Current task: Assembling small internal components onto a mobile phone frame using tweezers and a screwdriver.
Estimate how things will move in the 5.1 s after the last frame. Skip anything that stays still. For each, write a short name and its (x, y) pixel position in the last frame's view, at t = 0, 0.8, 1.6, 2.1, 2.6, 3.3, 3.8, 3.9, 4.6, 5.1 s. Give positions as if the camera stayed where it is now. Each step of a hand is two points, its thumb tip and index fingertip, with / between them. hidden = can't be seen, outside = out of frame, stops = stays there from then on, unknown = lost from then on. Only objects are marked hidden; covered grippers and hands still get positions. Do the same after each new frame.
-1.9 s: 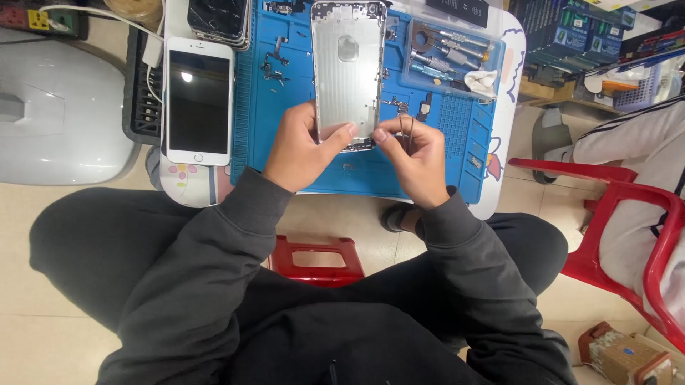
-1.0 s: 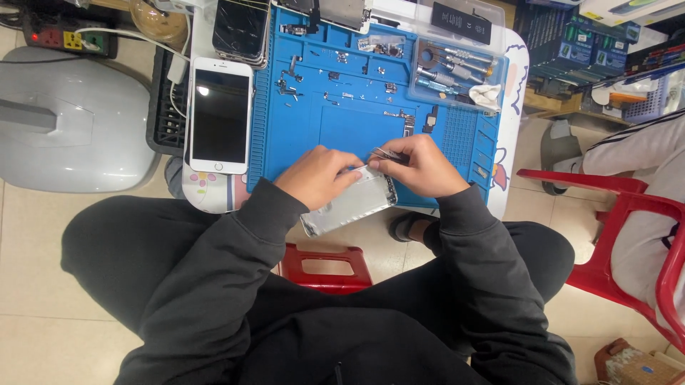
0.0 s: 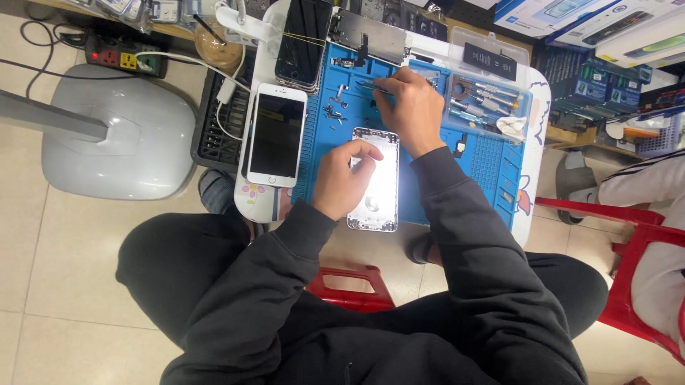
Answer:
silver phone frame: (375, 180) (389, 181) (409, 181) (407, 184) (408, 196) (397, 204) (397, 204) (397, 205) (398, 210) (397, 212)
curved metal tweezers: (383, 90) (435, 168) (449, 173) (446, 170) (449, 164) (439, 173) stops
left hand: (369, 157)/(380, 161) (414, 169)/(409, 153) (421, 161)/(429, 156) (419, 166)/(425, 152) (413, 179)/(412, 141) (414, 165)/(412, 166) (410, 168)/(412, 169) (410, 167)/(411, 170) (411, 170)/(413, 172) (411, 178)/(416, 169)
right hand: (379, 87)/(377, 86) (439, 166)/(432, 165) (450, 171)/(446, 167) (450, 171)/(445, 166) (450, 164)/(444, 164) (440, 173)/(439, 172) stops

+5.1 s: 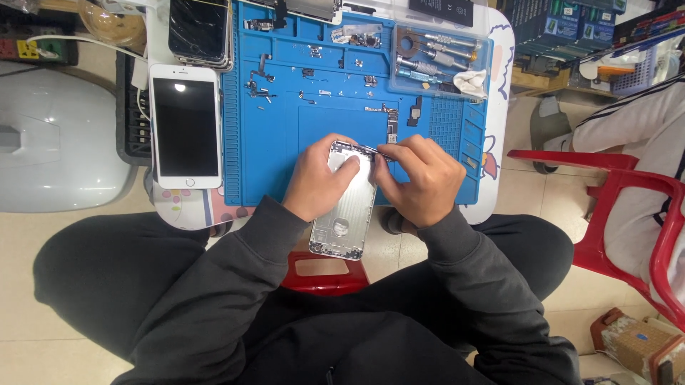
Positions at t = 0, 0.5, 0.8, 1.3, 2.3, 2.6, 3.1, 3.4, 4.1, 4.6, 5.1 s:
curved metal tweezers: (382, 153) (388, 149) (402, 153) (401, 156) (382, 148) (384, 146) (376, 145) (363, 134) (368, 118) (404, 113) (457, 139)
left hand: (354, 159)/(360, 147) (343, 163)/(357, 144) (340, 148)/(358, 150) (339, 146)/(347, 165) (336, 138)/(347, 153) (341, 135)/(346, 146) (354, 166)/(350, 134) (346, 165)/(343, 140) (343, 170)/(341, 145) (344, 152)/(337, 127) (360, 154)/(357, 140)
right hand: (379, 150)/(379, 149) (380, 145)/(381, 137) (371, 152)/(372, 155) (369, 154)/(371, 156) (367, 152)/(374, 176) (368, 148)/(375, 173) (360, 143)/(370, 173) (379, 128)/(365, 154) (393, 115)/(381, 118) (415, 113)/(407, 112) (458, 133)/(459, 140)

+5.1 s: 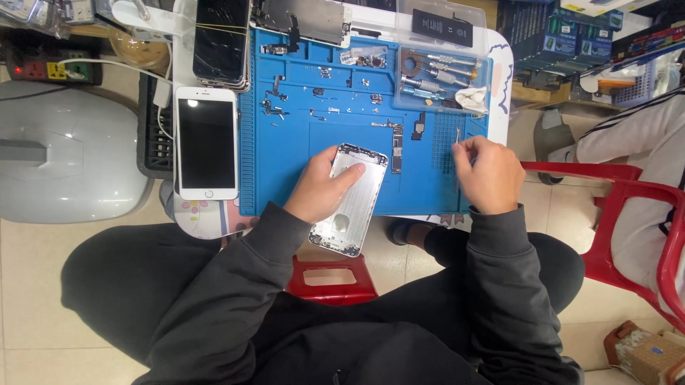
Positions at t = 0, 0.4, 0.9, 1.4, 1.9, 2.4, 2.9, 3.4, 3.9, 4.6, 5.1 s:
silver phone frame: (349, 199) (346, 193) (345, 200) (355, 196) (332, 151) stops
curved metal tweezers: (458, 153) (456, 172) stops
left hand: (366, 168)/(363, 154) (358, 161)/(349, 138) (361, 171)/(352, 145) (365, 177)/(355, 145) (316, 127)/(321, 125) (318, 128)/(317, 130) (262, 113)/(258, 98) (322, 139)/(324, 128) (324, 149)/(331, 135) (301, 143)/(303, 131) (328, 107)/(318, 82)
right hand: (460, 147)/(461, 154) (457, 162)/(461, 173) (454, 150)/(465, 156) (384, 169)/(379, 183) (372, 162)/(373, 156) (375, 159)/(376, 163) (373, 161)/(377, 165) (448, 125)/(450, 124) (470, 130)/(469, 125) (488, 125)/(488, 119) (454, 126)/(459, 132)

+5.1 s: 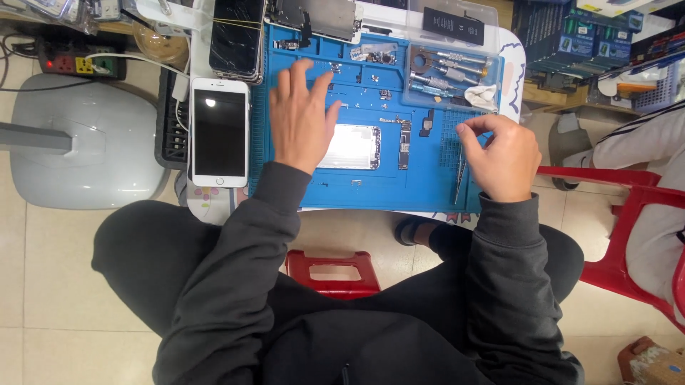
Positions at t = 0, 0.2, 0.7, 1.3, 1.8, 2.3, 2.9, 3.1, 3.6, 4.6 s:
black flex cable assembly: (299, 41) (299, 41) (301, 26) (401, 127) (406, 124) (379, 133) (371, 141) stops
left hand: (337, 102)/(328, 77) (342, 83)/(318, 53) (346, 79)/(306, 38) (393, 156)/(397, 122) (384, 153)/(390, 148) (379, 156)/(373, 140) (369, 160)/(367, 148) stops
right hand: (461, 123)/(466, 129) (460, 126)/(464, 132) (456, 134)/(463, 134) (394, 142)/(404, 129) (406, 131)/(403, 128) (381, 142)/(379, 136) (395, 147)/(391, 143) (391, 156)/(389, 153) (385, 160)/(385, 157) (383, 160)/(384, 157)

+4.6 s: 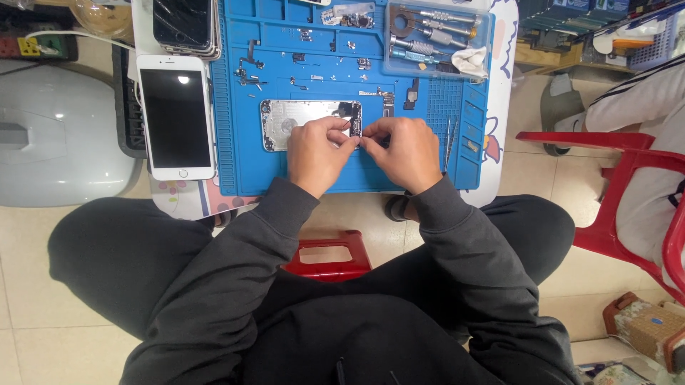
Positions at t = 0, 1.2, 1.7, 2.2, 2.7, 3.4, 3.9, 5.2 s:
curved metal tweezers: (449, 142) (449, 142) (450, 141) (390, 124) (385, 117) stops
black flex cable assembly: (352, 119) (287, 106) (252, 124) (242, 109) stops
left hand: (351, 139)/(347, 127) (278, 118)/(278, 114) (242, 135)/(239, 134) (288, 137)/(281, 113) (320, 130)/(320, 110) (337, 135)/(338, 116) (336, 129)/(334, 112) (352, 105)/(359, 101)
right hand: (365, 138)/(366, 135) (454, 133)/(467, 146) (450, 131)/(457, 143) (393, 119)/(393, 116) (388, 114)/(385, 114) (387, 115)/(384, 114) (386, 109)/(385, 110) (398, 108)/(393, 109)

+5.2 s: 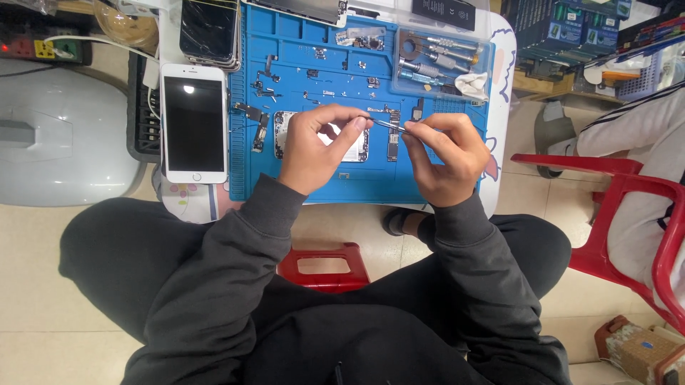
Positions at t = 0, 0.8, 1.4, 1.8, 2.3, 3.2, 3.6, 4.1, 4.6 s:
silver phone frame: (321, 136) (321, 136) (321, 136) (321, 136) (321, 136) (320, 138) (321, 141) (332, 130) (349, 176)
curved metal tweezers: (404, 128) (404, 130) (406, 134) (405, 137) (405, 138) (400, 164) (407, 172) (417, 138) (399, 140)
tiny dark bracket: (369, 119) (370, 122) (371, 124) (370, 122) (368, 126) (374, 140) (379, 147) (388, 112) hidden
left hand: (365, 120)/(371, 117) (365, 123)/(370, 121) (368, 126)/(373, 120) (374, 135)/(375, 108) (373, 136)/(375, 114) (344, 156)/(354, 122) (348, 157)/(359, 121) (347, 116)/(353, 101) (352, 138)/(359, 105)
right hand: (408, 124)/(404, 125) (409, 129)/(406, 125) (406, 130)/(402, 129) (401, 132)/(396, 135) (403, 134)/(396, 137) (411, 171)/(403, 162) (415, 191)/(411, 174) (424, 139)/(419, 136) (399, 138)/(393, 137)

